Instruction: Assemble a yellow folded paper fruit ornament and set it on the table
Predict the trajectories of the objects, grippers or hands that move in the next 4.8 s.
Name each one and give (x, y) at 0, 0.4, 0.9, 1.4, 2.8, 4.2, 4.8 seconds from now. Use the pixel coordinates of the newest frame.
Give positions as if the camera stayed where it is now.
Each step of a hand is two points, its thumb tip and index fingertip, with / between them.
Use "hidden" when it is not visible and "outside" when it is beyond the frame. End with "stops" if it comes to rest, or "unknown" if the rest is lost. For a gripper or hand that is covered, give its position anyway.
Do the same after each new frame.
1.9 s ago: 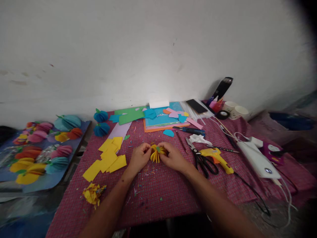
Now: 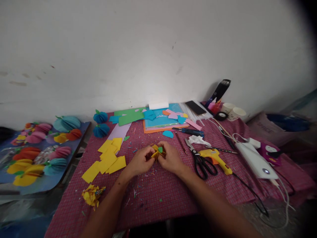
left hand: (153, 158)/(155, 157) (152, 155)/(153, 158) (153, 155)/(153, 158) (152, 155)/(153, 157) (160, 162)/(156, 141) (155, 160)/(159, 144) (154, 158)/(158, 144)
right hand: (160, 155)/(158, 146) (161, 154)/(158, 146) (161, 154)/(158, 146) (159, 158)/(157, 145) (162, 151)/(162, 155) stops

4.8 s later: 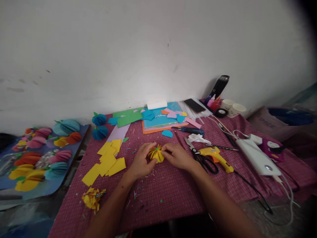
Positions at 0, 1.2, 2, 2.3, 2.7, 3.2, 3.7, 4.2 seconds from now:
right hand: (163, 153)/(162, 155) (162, 155)/(160, 154) (163, 154)/(160, 151) (162, 152)/(162, 151) (161, 156)/(159, 156) (161, 156)/(159, 158) (158, 157)/(158, 156) (158, 155)/(157, 159)

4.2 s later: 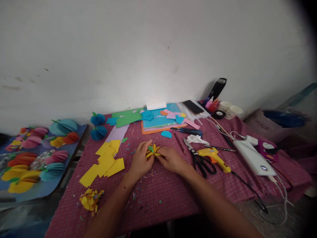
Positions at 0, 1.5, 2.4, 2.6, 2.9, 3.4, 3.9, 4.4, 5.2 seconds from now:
left hand: (151, 154)/(153, 141) (152, 155)/(156, 143) (153, 156)/(155, 143) (153, 156)/(154, 143) (153, 156)/(153, 142) (152, 159)/(152, 141) (149, 157)/(149, 158) (152, 160)/(151, 157) (147, 154)/(152, 155)
right hand: (158, 156)/(156, 159) (159, 154)/(158, 149) (160, 155)/(159, 157) (159, 156)/(159, 158) (159, 157)/(158, 157) (163, 163)/(159, 154) (163, 158)/(162, 157) (163, 154)/(163, 156) (158, 159)/(161, 159)

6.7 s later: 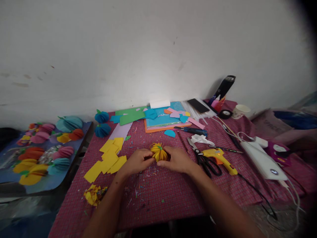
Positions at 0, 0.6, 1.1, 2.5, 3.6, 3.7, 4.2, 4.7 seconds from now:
left hand: (154, 159)/(151, 164) (152, 156)/(150, 162) (152, 156)/(151, 159) (153, 154)/(152, 156) (154, 158)/(155, 157) (153, 158)/(156, 158) (153, 159)/(155, 158) (155, 160)/(156, 160)
right hand: (158, 164)/(162, 155) (166, 158)/(167, 159) (165, 159)/(166, 161) (159, 161)/(159, 163) (159, 163)/(163, 162) (160, 162)/(163, 162) (158, 165)/(163, 160) (155, 162)/(162, 157)

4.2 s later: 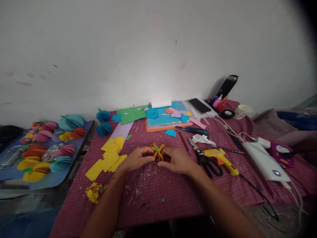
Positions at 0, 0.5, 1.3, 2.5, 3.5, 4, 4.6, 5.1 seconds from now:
right hand: (159, 164)/(164, 159) (156, 161)/(162, 156) (165, 155)/(167, 158) (162, 155)/(164, 151) (160, 158)/(159, 148) (158, 158)/(158, 150) (157, 163)/(154, 151) (166, 156)/(165, 152)

